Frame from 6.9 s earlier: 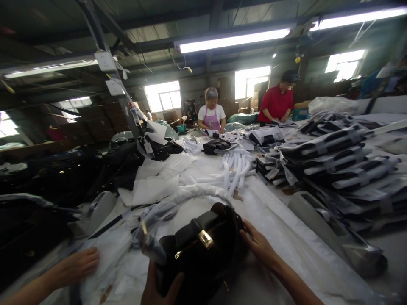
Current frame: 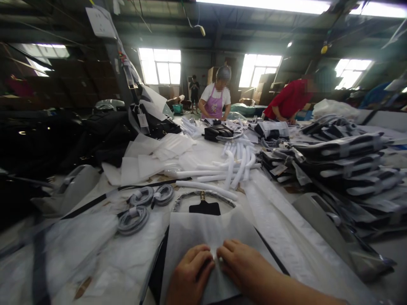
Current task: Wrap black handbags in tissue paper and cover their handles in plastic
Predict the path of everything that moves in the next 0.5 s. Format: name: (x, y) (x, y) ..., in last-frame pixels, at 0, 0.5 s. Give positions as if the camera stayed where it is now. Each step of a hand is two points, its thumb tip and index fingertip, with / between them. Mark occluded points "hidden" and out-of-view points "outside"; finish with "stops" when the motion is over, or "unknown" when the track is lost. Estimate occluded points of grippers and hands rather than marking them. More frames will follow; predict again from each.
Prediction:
right hand: (225, 265)/(220, 265) (215, 256)/(211, 257)

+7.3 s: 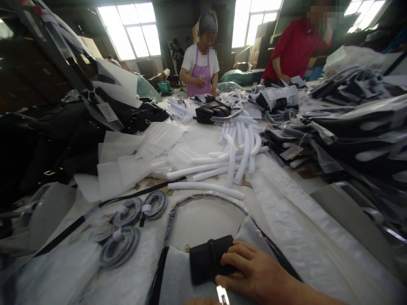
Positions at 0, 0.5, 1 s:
black handbag: (213, 271) (215, 278) (217, 290)
right hand: (224, 279)/(217, 279) (227, 287)/(218, 286) outside/(223, 304)

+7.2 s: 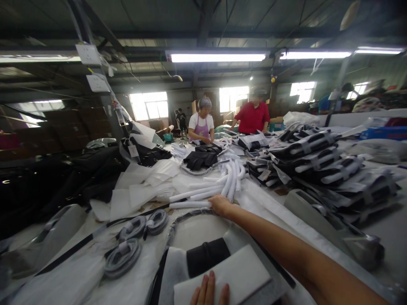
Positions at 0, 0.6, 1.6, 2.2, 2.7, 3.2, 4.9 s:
folded white foam pad: hidden hidden (217, 288) (217, 288) (211, 284) (203, 277) hidden
white foam tube: (191, 204) outside hidden hidden hidden hidden hidden
right hand: (205, 206)/(206, 202) outside/(297, 297) (254, 304)/(236, 290) outside outside outside (226, 232)/(225, 234)

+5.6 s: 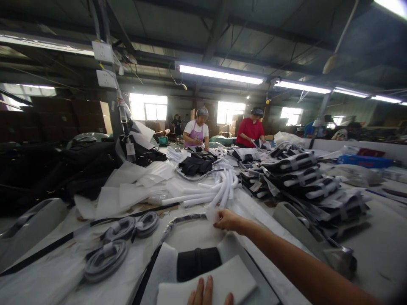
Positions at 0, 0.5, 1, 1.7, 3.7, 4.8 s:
black handbag: hidden hidden (202, 282) (208, 288) (204, 283) (205, 284)
white tissue strip: (219, 227) (236, 241) (242, 281) outside (248, 295) (247, 297)
right hand: (210, 224)/(212, 224) (229, 235)/(224, 238) outside outside unknown

